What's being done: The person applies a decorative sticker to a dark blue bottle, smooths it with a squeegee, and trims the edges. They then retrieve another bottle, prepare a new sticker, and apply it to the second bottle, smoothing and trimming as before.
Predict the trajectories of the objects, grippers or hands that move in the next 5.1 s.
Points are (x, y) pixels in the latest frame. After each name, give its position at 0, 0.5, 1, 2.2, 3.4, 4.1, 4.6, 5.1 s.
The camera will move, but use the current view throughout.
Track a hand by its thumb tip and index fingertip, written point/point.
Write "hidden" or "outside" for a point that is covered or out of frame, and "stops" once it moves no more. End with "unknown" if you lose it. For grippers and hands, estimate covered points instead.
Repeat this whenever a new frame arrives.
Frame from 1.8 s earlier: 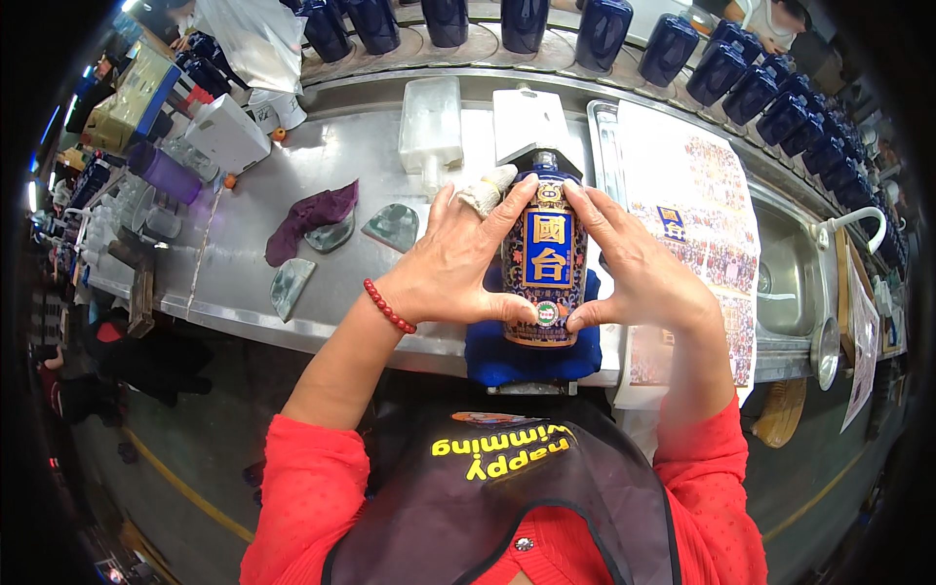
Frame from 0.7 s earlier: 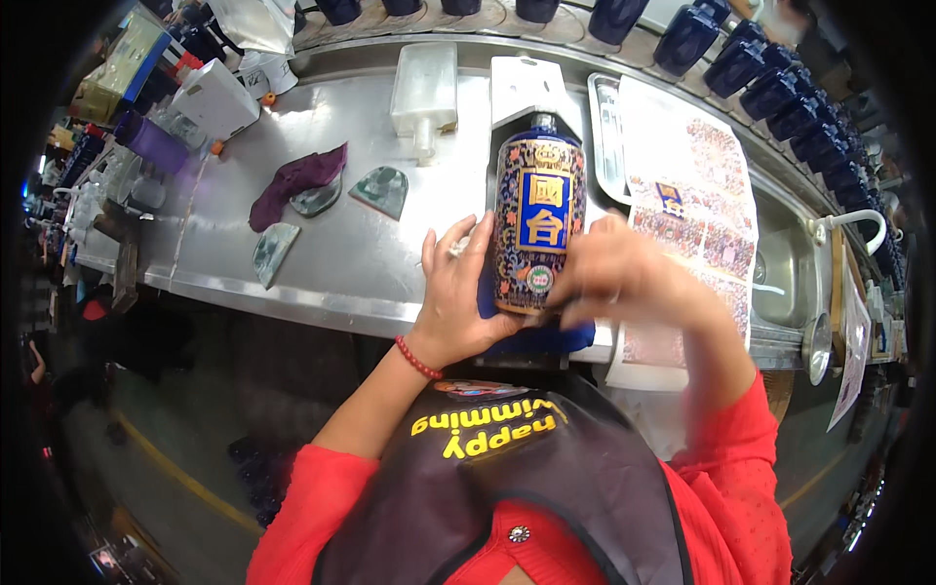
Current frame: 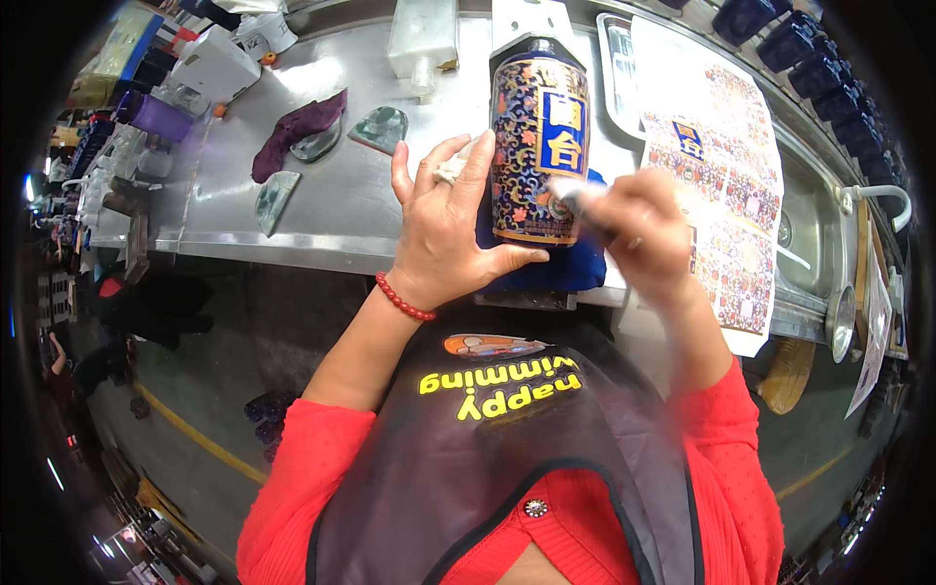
dark blue bottle with ornate sticker: (538, 146) (542, 146) (543, 146) (535, 146) (534, 139) (536, 124) (534, 121) (534, 139)
black squeegee with white felt edge: (575, 197) (574, 224) (593, 245) (574, 276) (628, 213) (621, 136) (636, 190) (626, 197)
left hand: (536, 257)/(484, 138) (537, 256)/(484, 137) (519, 218)/(485, 131) (539, 251)/(490, 133) (532, 247)/(557, 166) (544, 263)/(577, 219) (566, 306)/(579, 207) (527, 262)/(554, 223)
right hand: (595, 235)/(596, 209) (586, 270)/(568, 250) (594, 279)/(587, 254) (588, 285)/(576, 268) (632, 200)/(634, 182) (620, 109)/(625, 98) (642, 172)/(643, 150) (631, 178)/(634, 158)

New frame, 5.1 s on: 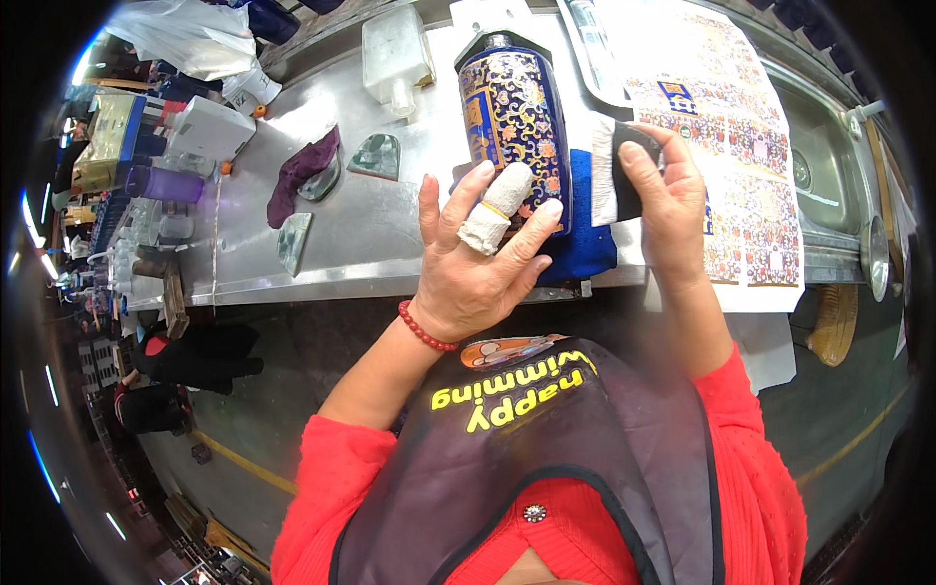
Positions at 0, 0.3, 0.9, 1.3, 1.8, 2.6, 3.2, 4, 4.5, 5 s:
dark blue bottle with ornate sticker: (513, 135) (512, 132) (511, 135) (516, 144) (522, 146) (524, 144) (522, 146) (524, 140) (526, 143) (533, 143)
black squeegee with white felt edge: (620, 171) (630, 178) (614, 174) (561, 156) (526, 73) (533, 9) (513, 26) (543, 200) (524, 20) (512, 167)
left hand: (536, 257)/(551, 214) (541, 247)/(570, 229) (542, 267)/(570, 251) (528, 240)/(481, 163) (521, 237)/(473, 171) (528, 238)/(479, 173) (529, 233)/(472, 163) (522, 233)/(464, 165) (525, 235)/(469, 165) (535, 238)/(482, 171)
right hand: (620, 150)/(618, 129) (637, 160)/(633, 137) (615, 154)/(617, 132) (583, 131)/(582, 110) (548, 87)/(527, 72) (528, 60)/(514, 52) (519, 39)/(529, 30) (563, 167)/(535, 157) (514, 77)/(506, 60) (526, 135)/(503, 113)

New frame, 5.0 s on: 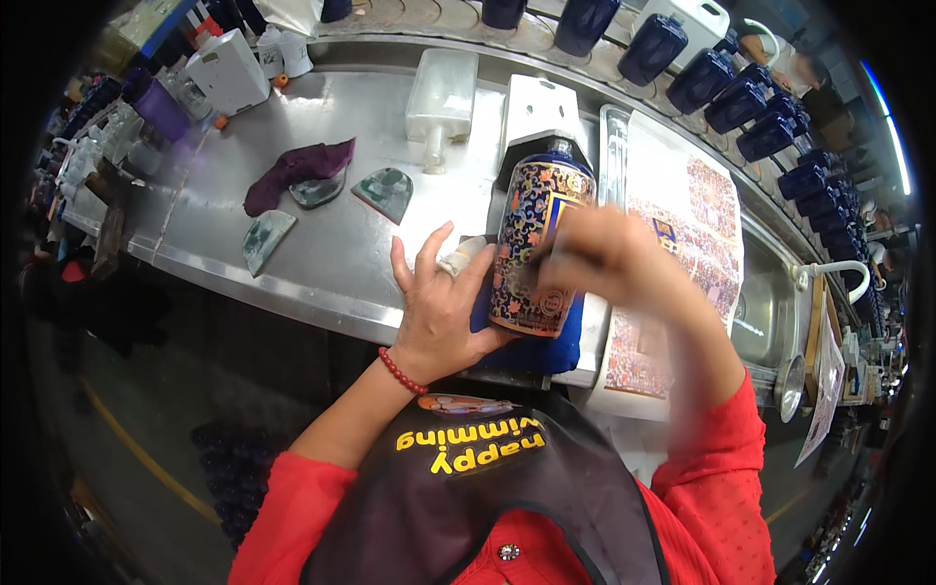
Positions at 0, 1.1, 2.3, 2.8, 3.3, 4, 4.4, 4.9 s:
black squeegee with white felt edge: (538, 269) (608, 272) (584, 233) (595, 174) (527, 361) (529, 266) (516, 416) (530, 343)
right hand: (560, 246)/(553, 221) (581, 314)/(589, 297) (592, 262)/(590, 241) (583, 215)/(584, 198) (558, 328)/(548, 313) (565, 293)/(554, 279) (560, 368)/(541, 359) (569, 353)/(555, 333)

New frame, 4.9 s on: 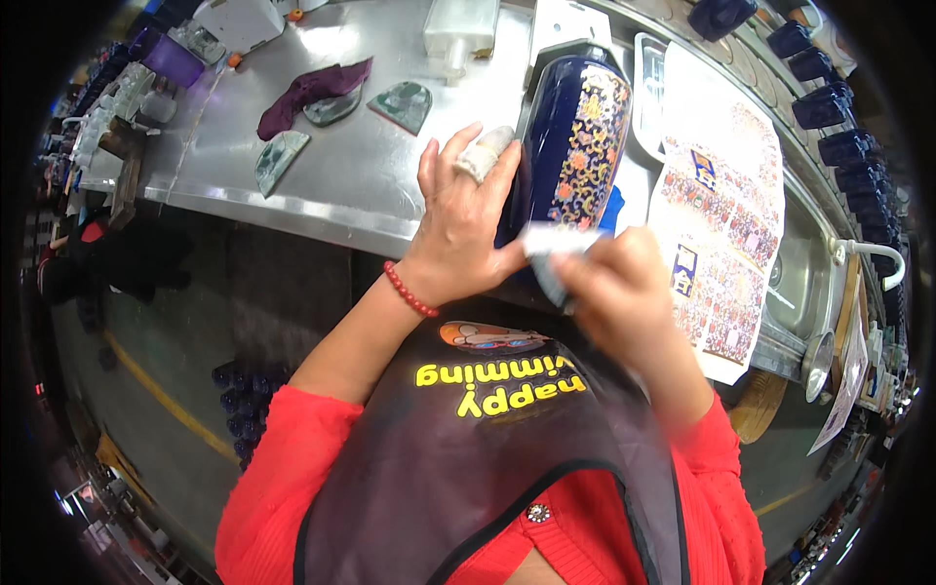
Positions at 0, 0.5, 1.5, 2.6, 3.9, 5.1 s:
black squeegee with white felt edge: (553, 260) (607, 177) (636, 103) (657, 161) stops
left hand: (539, 248)/(514, 145) (560, 265)/(510, 150) (564, 267)/(515, 157) (575, 75)/(550, 69) (572, 75)/(553, 69) (570, 73)/(562, 67)
right hand: (596, 277)/(581, 250) (625, 164)/(628, 125) (638, 72)/(627, 53) (670, 143)/(665, 114) (662, 150)/(661, 122) (661, 151)/(661, 124)

